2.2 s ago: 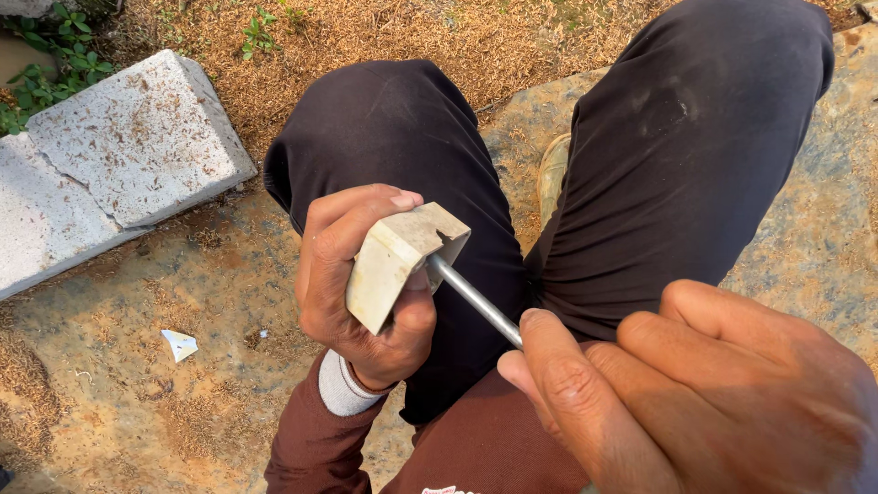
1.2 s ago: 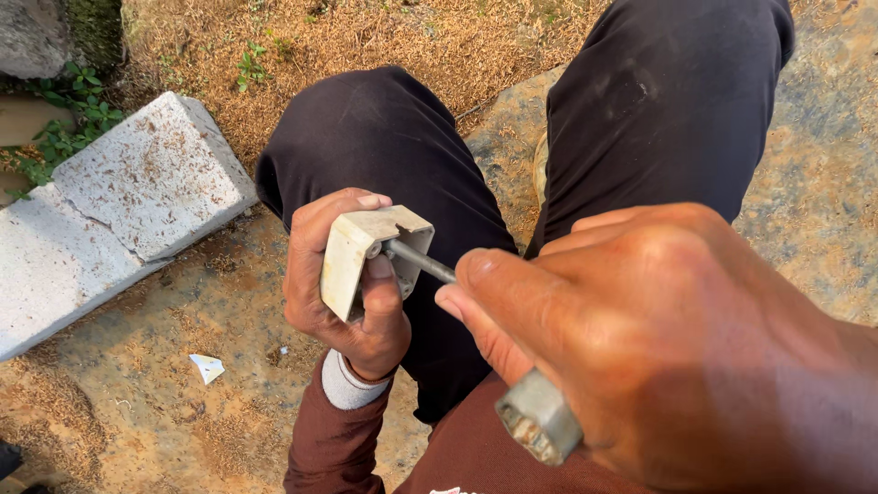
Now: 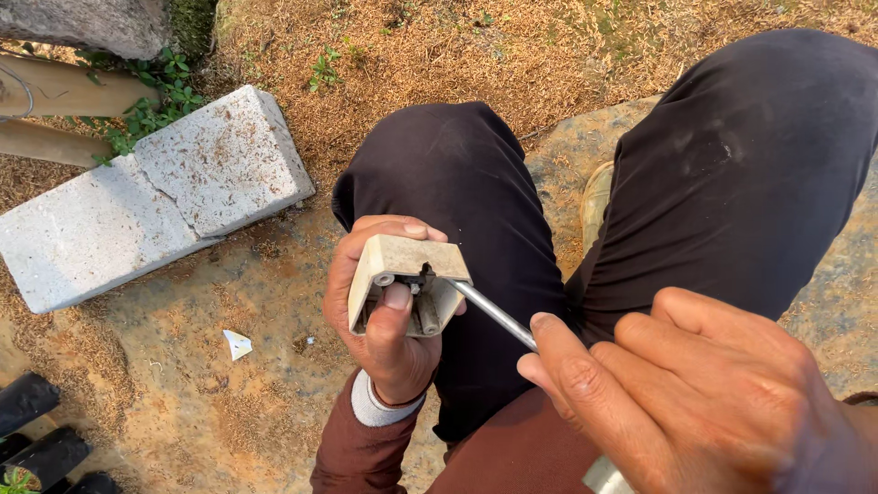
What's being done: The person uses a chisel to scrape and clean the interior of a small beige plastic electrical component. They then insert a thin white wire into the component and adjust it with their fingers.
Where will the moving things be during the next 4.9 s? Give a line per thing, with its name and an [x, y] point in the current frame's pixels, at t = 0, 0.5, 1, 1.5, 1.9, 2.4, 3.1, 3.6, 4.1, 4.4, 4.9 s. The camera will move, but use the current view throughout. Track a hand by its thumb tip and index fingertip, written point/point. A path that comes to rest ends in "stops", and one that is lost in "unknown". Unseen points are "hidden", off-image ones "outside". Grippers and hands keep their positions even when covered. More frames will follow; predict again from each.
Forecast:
beige plastic switch box: [406, 283] [411, 282] [418, 281] [413, 275] [411, 283] [420, 279] [396, 266] [360, 235] [411, 237] [505, 245] [452, 264]
metal screwdriver with socket handle: [538, 346] [543, 342] [543, 336] [563, 353] [559, 353] [556, 357] [568, 351] [528, 178] [517, 220] [632, 170] [564, 190]
left hand: [397, 289]/[412, 233] [406, 288]/[421, 237] [421, 285]/[433, 242] [408, 279]/[427, 238] [411, 289]/[420, 240] [423, 288]/[427, 235] [385, 265]/[398, 213] [346, 236]/[387, 162] [409, 241]/[437, 156] [496, 266]/[453, 199] [466, 277]/[419, 243]
right hand: [548, 380]/[551, 322] [550, 379]/[554, 320] [559, 379]/[556, 318] [567, 393]/[565, 332] [570, 394]/[572, 335] [574, 402]/[565, 337] [574, 386]/[577, 314] [523, 269]/[550, 227] [483, 330]/[554, 263] [528, 273]/[597, 229] [473, 284]/[541, 248]

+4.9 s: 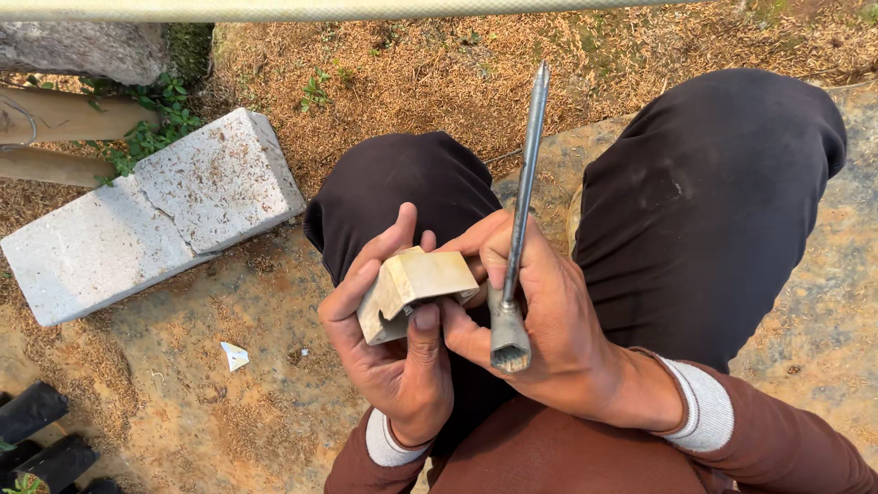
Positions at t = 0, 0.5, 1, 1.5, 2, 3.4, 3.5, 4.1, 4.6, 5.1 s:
beige plastic switch box: [414, 291] [400, 301] [386, 283] [391, 297] [390, 303] [414, 286] [418, 287] [405, 284] [361, 268] [363, 268]
metal screwdriver with socket handle: [521, 220] [517, 233] [588, 252] [641, 322] [583, 298] [560, 292] [557, 300] [527, 297] [510, 317] [472, 312]
left hand: [429, 303]/[383, 272] [418, 301]/[365, 281] [412, 288]/[375, 240] [421, 300]/[397, 265] [420, 307]/[390, 275] [437, 294]/[415, 270] [438, 294]/[416, 272] [433, 288]/[409, 262] [403, 263]/[357, 212] [401, 268]/[362, 215]
right hand: [438, 308]/[497, 276] [430, 317]/[493, 293] [559, 294]/[562, 239] [685, 389]/[643, 320] [624, 339]/[564, 295] [609, 324]/[543, 274] [600, 329]/[528, 278] [610, 332]/[481, 271] [591, 381]/[503, 296] [590, 366]/[473, 307]

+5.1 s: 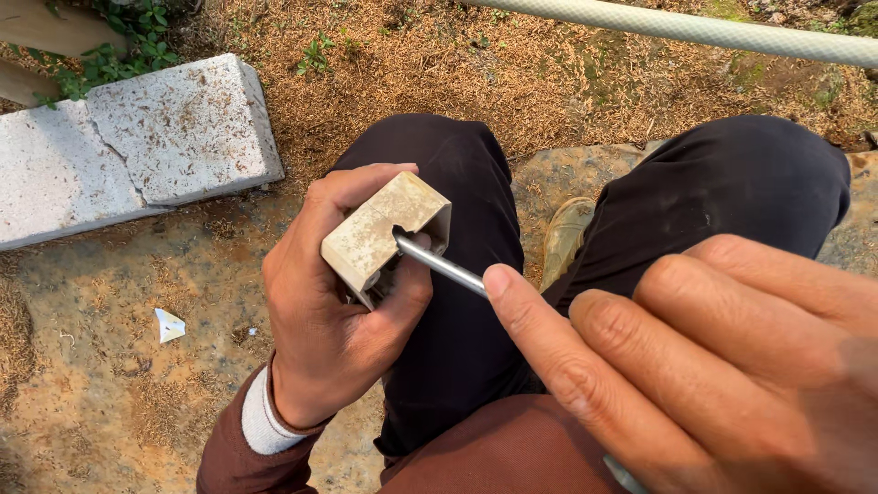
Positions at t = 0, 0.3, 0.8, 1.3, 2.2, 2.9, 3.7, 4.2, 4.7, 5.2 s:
beige plastic switch box: [387, 237] [395, 234] [405, 224] [393, 210] [365, 202] [308, 214] [505, 172] [564, 252] [548, 270] [550, 263]
metal screwdriver with socket handle: [501, 298] [490, 307] [484, 304] [670, 290] [669, 258] hidden hidden hidden hidden hidden
left hand: [423, 244]/[400, 179] [434, 226]/[404, 175] [433, 215]/[409, 172] [437, 213]/[398, 146] [407, 230]/[349, 155] [234, 215]/[339, 153] [505, 195]/[462, 135] [557, 283]/[521, 210] [545, 273]/[544, 232] [548, 266]/[543, 234]
right hand: [610, 366]/[509, 291] [606, 435]/[518, 285] [567, 387]/[510, 278] [644, 305]/[631, 231] [692, 299]/[692, 235] [750, 186]/[764, 168] [873, 252]/[867, 237] [578, 268]/[589, 201] [556, 280]/[562, 227] [557, 267]/[565, 228]

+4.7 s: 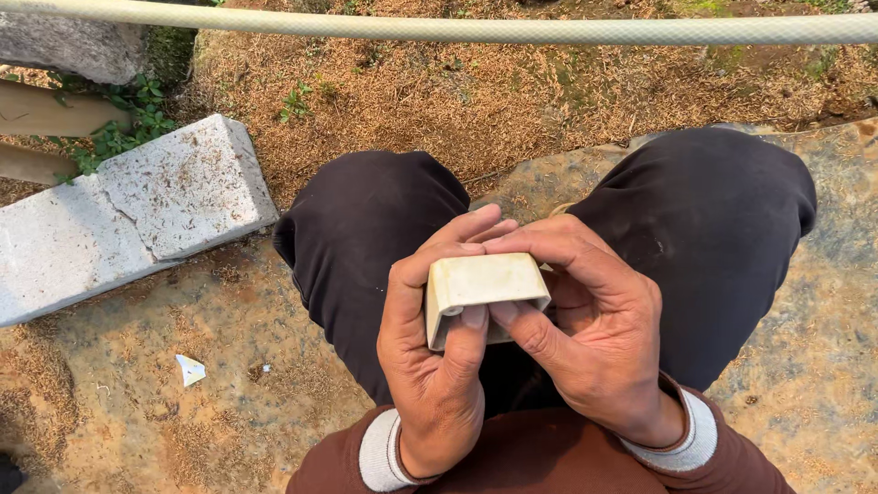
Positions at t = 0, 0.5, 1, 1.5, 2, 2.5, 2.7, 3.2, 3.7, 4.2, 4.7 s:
beige plastic switch box: [484, 294] [489, 285] [489, 278] [539, 250] [520, 238] [547, 257] [543, 258] [518, 256] [499, 248] [476, 240] [504, 262]
left hand: [477, 298]/[475, 258] [481, 291]/[478, 258] [484, 279]/[485, 240] [497, 292]/[491, 206] [484, 273]/[451, 208] [552, 328]/[481, 169] [555, 325]/[480, 185] [466, 287]/[465, 174] [447, 270]/[454, 154] [444, 266]/[449, 160] [485, 305]/[443, 212]
right hand: [498, 302]/[495, 250] [500, 288]/[503, 249] [505, 280]/[508, 243] [563, 265]/[562, 208] [555, 286]/[566, 188] [565, 325]/[553, 202] [569, 318]/[549, 205] [534, 312]/[526, 215] [516, 293]/[509, 204] [518, 302]/[517, 198] [538, 277]/[559, 191]

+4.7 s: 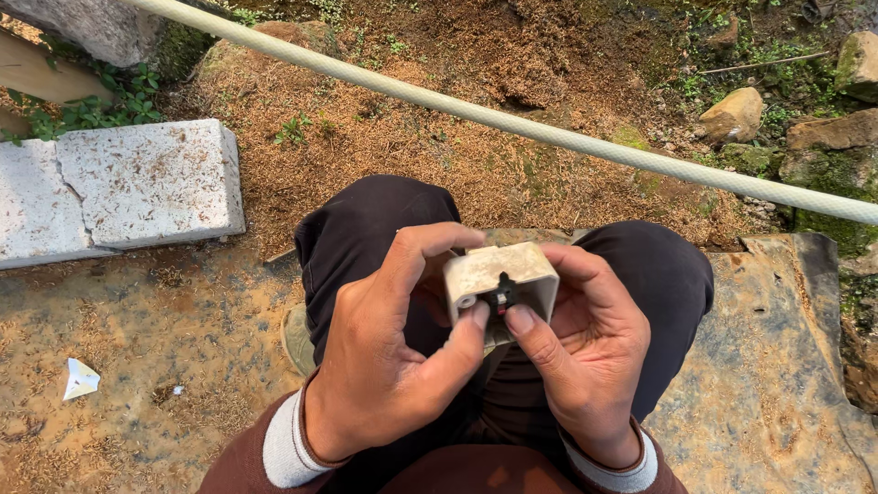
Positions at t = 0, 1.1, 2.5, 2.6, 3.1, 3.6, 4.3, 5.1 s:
beige plastic switch box: [499, 288] [480, 301] [486, 265] [491, 267] [490, 267] [541, 306] [657, 386] [693, 418]
metal screwdriver with socket handle: hidden hidden hidden hidden [683, 373] outside outside outside
left hand: [483, 318]/[473, 234] [466, 349]/[459, 246] [492, 305]/[471, 219] [494, 310]/[476, 224] [489, 316]/[483, 227] [501, 342]/[555, 259] [600, 393]/[654, 380] [643, 415]/[697, 410]
right hand: [518, 309]/[542, 245] [500, 309]/[519, 242] [599, 308]/[602, 306] [612, 312]/[615, 311] [675, 359]/[687, 359] outside outside outside

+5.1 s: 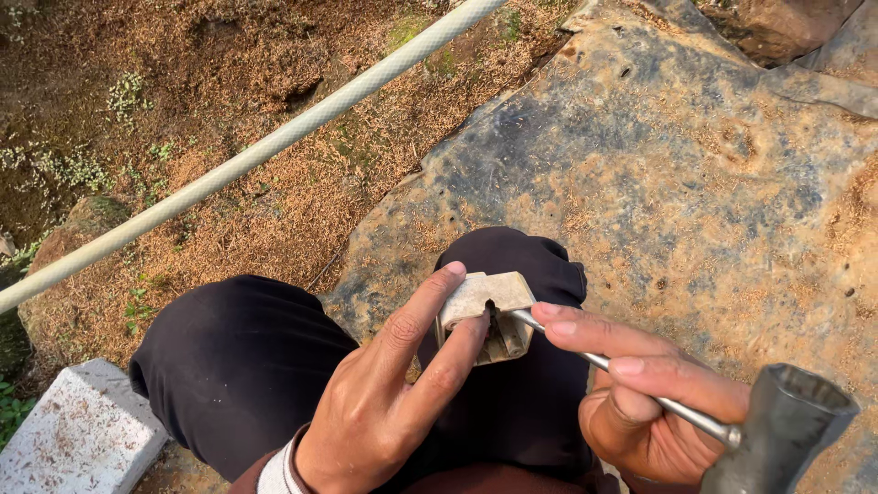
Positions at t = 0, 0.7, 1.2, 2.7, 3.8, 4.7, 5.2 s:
beige plastic switch box: [487, 317] [468, 309] [477, 309] [509, 336] [534, 324] [521, 330] [505, 338]
metal screwdriver with socket handle: [658, 399] [626, 419] [604, 437] [676, 446] [702, 417] [697, 412] [671, 425]
left hand: [454, 349]/[473, 316] [433, 338]/[452, 295] [448, 331]/[464, 297] [534, 339]/[507, 290] [559, 346]/[539, 287] [549, 338]/[528, 290] [499, 343]/[512, 294]
right hand: [623, 385]/[645, 360] [574, 394]/[565, 354] [545, 380]/[549, 358] [651, 425]/[661, 380] [714, 431]/[698, 369] [694, 416]/[681, 361] [662, 426]/[651, 371]

